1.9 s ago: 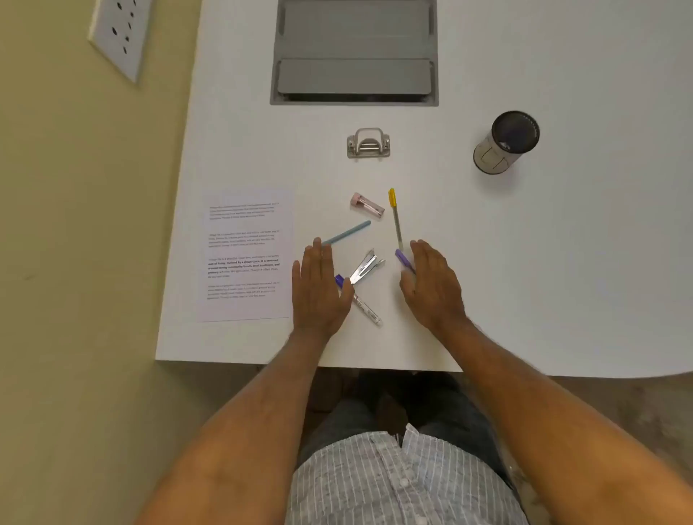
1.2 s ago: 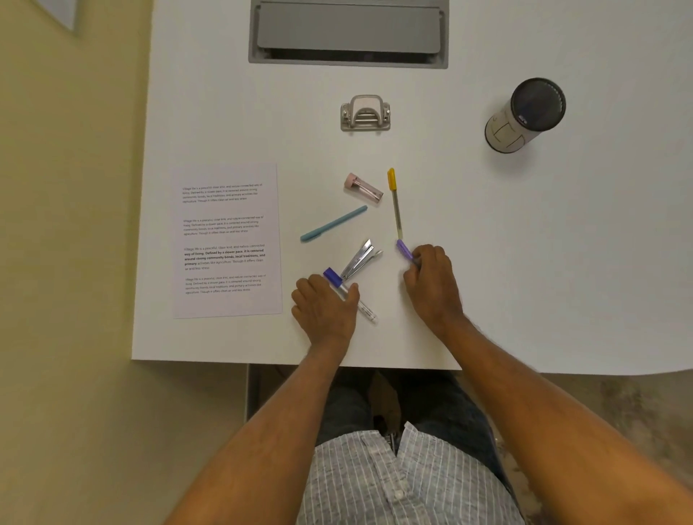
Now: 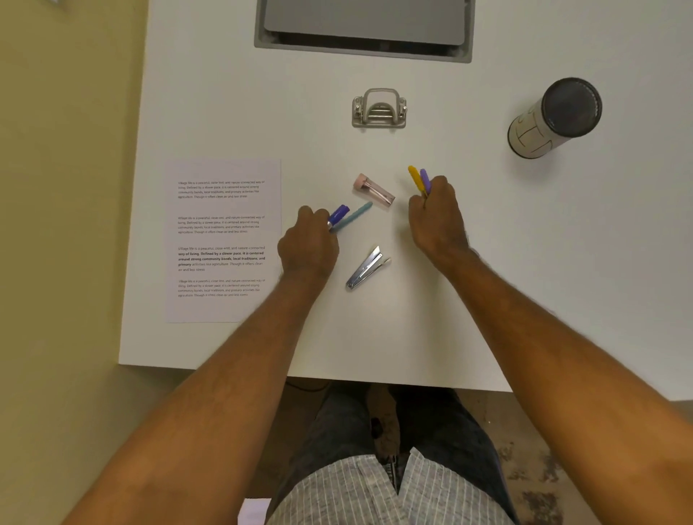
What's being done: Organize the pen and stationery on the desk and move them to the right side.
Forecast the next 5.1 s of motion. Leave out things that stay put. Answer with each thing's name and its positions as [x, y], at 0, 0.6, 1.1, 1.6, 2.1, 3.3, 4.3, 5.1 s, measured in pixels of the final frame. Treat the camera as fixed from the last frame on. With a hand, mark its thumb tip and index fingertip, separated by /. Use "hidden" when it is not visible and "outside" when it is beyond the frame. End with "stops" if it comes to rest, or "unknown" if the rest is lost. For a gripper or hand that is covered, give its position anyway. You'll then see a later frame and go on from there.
white marker with blue cap: [330, 223] [293, 226] [304, 223] [329, 254] [364, 250] [550, 203] [556, 211] [552, 218]
light blue pen: [349, 219] [312, 224] [321, 246] [335, 254] [366, 266] [547, 232] [559, 231] [557, 230]
yellow pen: [419, 183] [373, 191] [416, 239] [393, 252] [442, 249] [587, 210] [592, 214] [597, 212]
purple pen: [426, 182] [374, 182] [410, 233] [423, 237] [436, 241] [578, 205] [598, 211] [604, 210]
small clear container with pink lid: [375, 191] [361, 193] [404, 243] [380, 256] [428, 253] [570, 221] [584, 226] [569, 228]
small metal stapler: [367, 267] [367, 267] [367, 267] [360, 273] [409, 263] [564, 208] [577, 211] [583, 208]
left hand: [329, 230]/[321, 222] [314, 228]/[314, 222] [321, 215]/[320, 232] [340, 255]/[333, 256] [371, 247]/[369, 249] [564, 206]/[540, 210] [563, 215]/[549, 210] [552, 216]/[542, 212]
right hand: [418, 198]/[423, 198] [380, 203]/[385, 192] [392, 249]/[401, 240] [357, 257]/[385, 266] [409, 258]/[414, 267] [564, 212]/[584, 216] [574, 223]/[600, 217] [571, 223]/[590, 216]

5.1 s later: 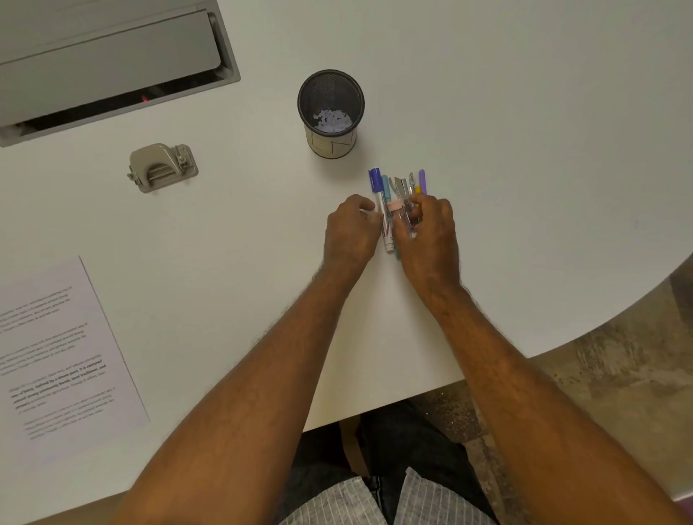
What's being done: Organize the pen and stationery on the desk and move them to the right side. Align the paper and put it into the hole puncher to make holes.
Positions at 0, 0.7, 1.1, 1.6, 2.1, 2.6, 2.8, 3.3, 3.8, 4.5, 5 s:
yellow pen: [417, 192] [425, 225] stops
purple pen: [423, 186] [421, 209] stops
printed paper sheets: [49, 365] [49, 365] [49, 365] [49, 365] [49, 368] [54, 368] [53, 368] [47, 367] [49, 367] [66, 331] [100, 299]
left hand: [377, 210]/[371, 208] [234, 281]/[204, 252] [98, 355]/[63, 340] [73, 390]/[26, 384] [83, 382]/[30, 376] [86, 381]/[31, 376] [85, 381]/[30, 376] [86, 380]/[32, 374] [83, 382]/[28, 375] [32, 398]/outside [87, 369]/[77, 358]
right hand: [391, 215]/[412, 198] [270, 266]/[290, 225] [137, 332]/[144, 287] [59, 315]/[53, 268] [38, 293]/[58, 257] [43, 286]/[66, 262] [46, 289]/[70, 263] [22, 304]/[62, 264] [82, 332]/[105, 332] [124, 321]/[118, 323] [162, 309]/[156, 306]

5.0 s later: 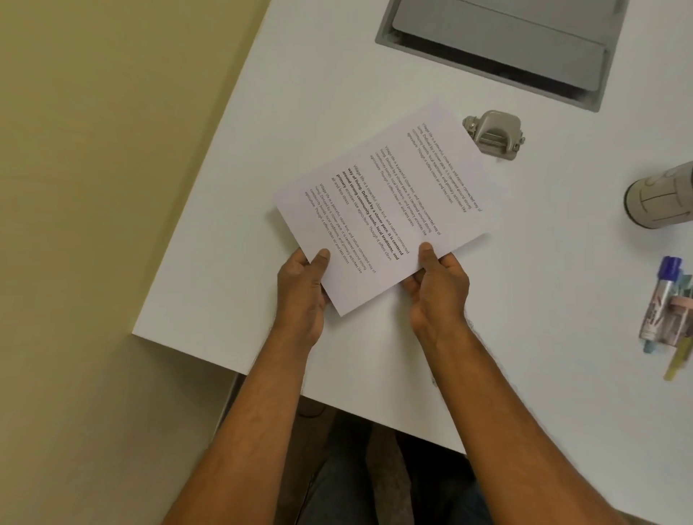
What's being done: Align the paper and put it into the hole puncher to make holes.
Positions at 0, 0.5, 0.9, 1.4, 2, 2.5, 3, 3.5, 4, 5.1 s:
printed paper sheets: [390, 206] [436, 230] [479, 252] [492, 238] [478, 220] [476, 216] [475, 205] stops
left hand: [328, 254]/[328, 239] [360, 253]/[368, 240] [401, 245]/[410, 235] [397, 189]/[390, 181] [509, 110]/[503, 110] [515, 113]/[508, 118] [517, 114]/[506, 123] [516, 116]/[504, 125] [511, 119]/[503, 124] [509, 120]/[492, 115]
right hand: [421, 248]/[418, 243] [468, 277]/[477, 263] [485, 297]/[497, 284] [485, 279]/[499, 271] [474, 257]/[487, 250] [472, 249]/[481, 244] [469, 237]/[478, 232] [465, 234]/[472, 232] [464, 234]/[470, 233] [466, 233]/[476, 231]

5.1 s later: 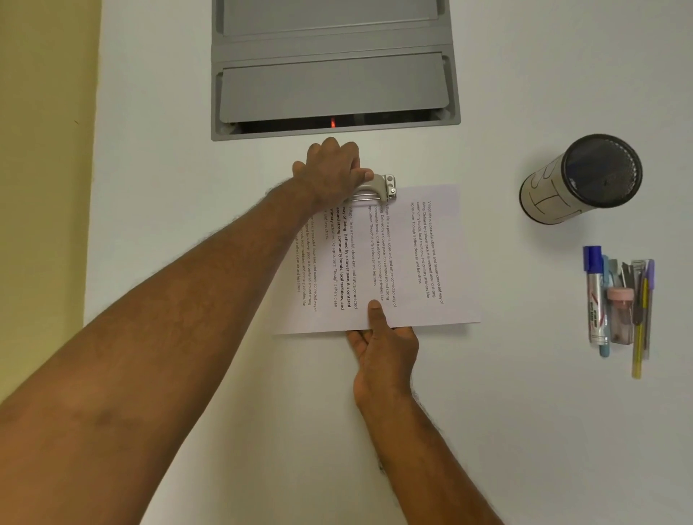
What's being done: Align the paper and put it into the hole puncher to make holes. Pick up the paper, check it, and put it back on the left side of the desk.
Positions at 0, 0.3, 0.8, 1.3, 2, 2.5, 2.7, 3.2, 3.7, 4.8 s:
printed paper sheets: [372, 259] [373, 259] [371, 259] [370, 265] [378, 304] [369, 343] [365, 349] [371, 292] [383, 317] [385, 319]
left hand: [372, 169]/[354, 169] [372, 169]/[355, 171] [373, 165]/[355, 172] [373, 166]/[355, 174] [320, 184]/[313, 174] [305, 267]/[309, 282] [309, 310]/[325, 309] [302, 287]/[314, 278] [306, 332]/[303, 309] [318, 337]/[304, 304]
right hand: [371, 305]/[381, 298] [371, 305]/[382, 297] [371, 304]/[382, 297] [370, 313]/[382, 305] [387, 353]/[392, 335] [425, 364]/[415, 345] [424, 348]/[414, 329] [436, 294]/[436, 270] [465, 334]/[487, 295] [463, 334]/[483, 290]

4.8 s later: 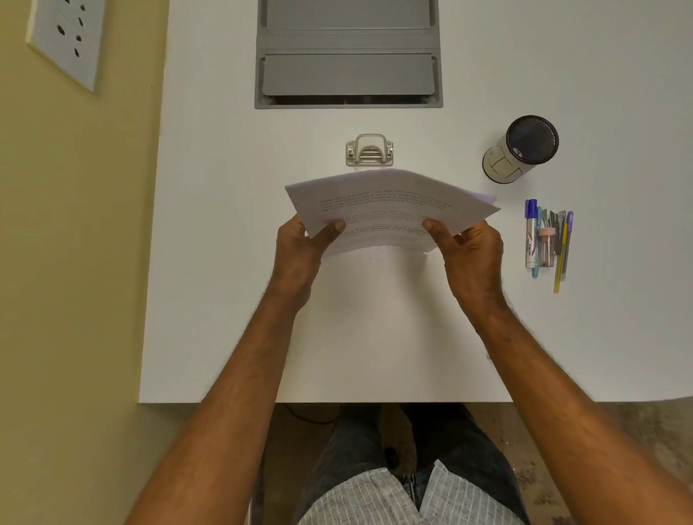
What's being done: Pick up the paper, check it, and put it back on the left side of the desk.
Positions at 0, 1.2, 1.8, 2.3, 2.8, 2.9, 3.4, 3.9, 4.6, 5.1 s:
printed paper sheets: [384, 211] [391, 214] [390, 207] [392, 207] [393, 202] [392, 201] [396, 189] [394, 200] [392, 199] [424, 192]
left hand: [342, 221]/[335, 198] [347, 215]/[341, 197] [347, 213]/[342, 193] [345, 218]/[338, 198] [344, 211]/[339, 191] [341, 210]/[339, 191] [344, 204]/[335, 183] [344, 208]/[341, 188] [345, 207]/[343, 188] [360, 191]/[368, 191]
right hand: [431, 221]/[445, 198] [434, 218]/[449, 196] [434, 213]/[448, 188] [433, 215]/[448, 191] [435, 208]/[451, 184] [437, 207]/[450, 184] [444, 200]/[459, 178] [433, 207]/[450, 182] [435, 208]/[445, 186] [481, 189]/[486, 177]

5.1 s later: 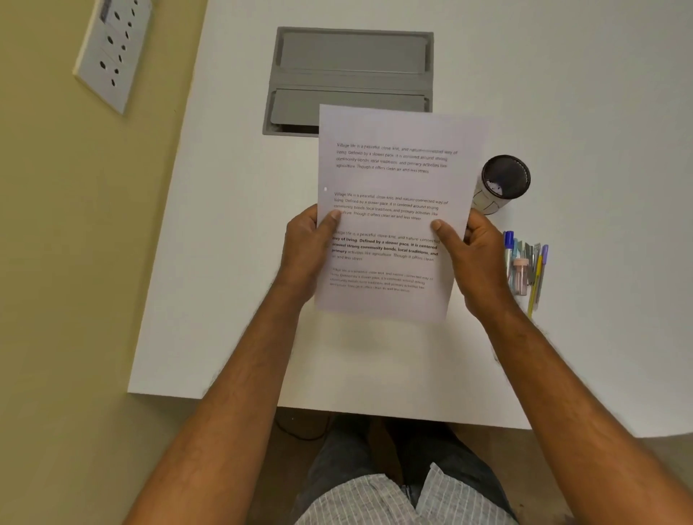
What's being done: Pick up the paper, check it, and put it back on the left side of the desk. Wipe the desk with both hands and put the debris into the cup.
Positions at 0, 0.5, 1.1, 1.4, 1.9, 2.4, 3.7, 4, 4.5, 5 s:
printed paper sheets: [393, 217] [377, 253] [281, 248] [226, 259] [206, 268] [204, 265] [216, 263] stops
left hand: [336, 213]/[345, 213] [321, 248]/[334, 250] [217, 290]/[230, 290] [172, 313]/[182, 307] [158, 315]/[167, 313] [154, 318]/[158, 314] [326, 309]/[301, 283] [362, 281]/[339, 257] [348, 246]/[339, 224] [338, 258]/[322, 233]
right hand: [439, 218]/[443, 208] [433, 262]/[429, 257] [323, 257]/[320, 253] [268, 264]/[263, 259] [259, 283]/[251, 274] [247, 286]/[249, 279] [379, 300]/[398, 276] [412, 291]/[441, 274] [378, 265]/[400, 243] [387, 230]/[404, 206]

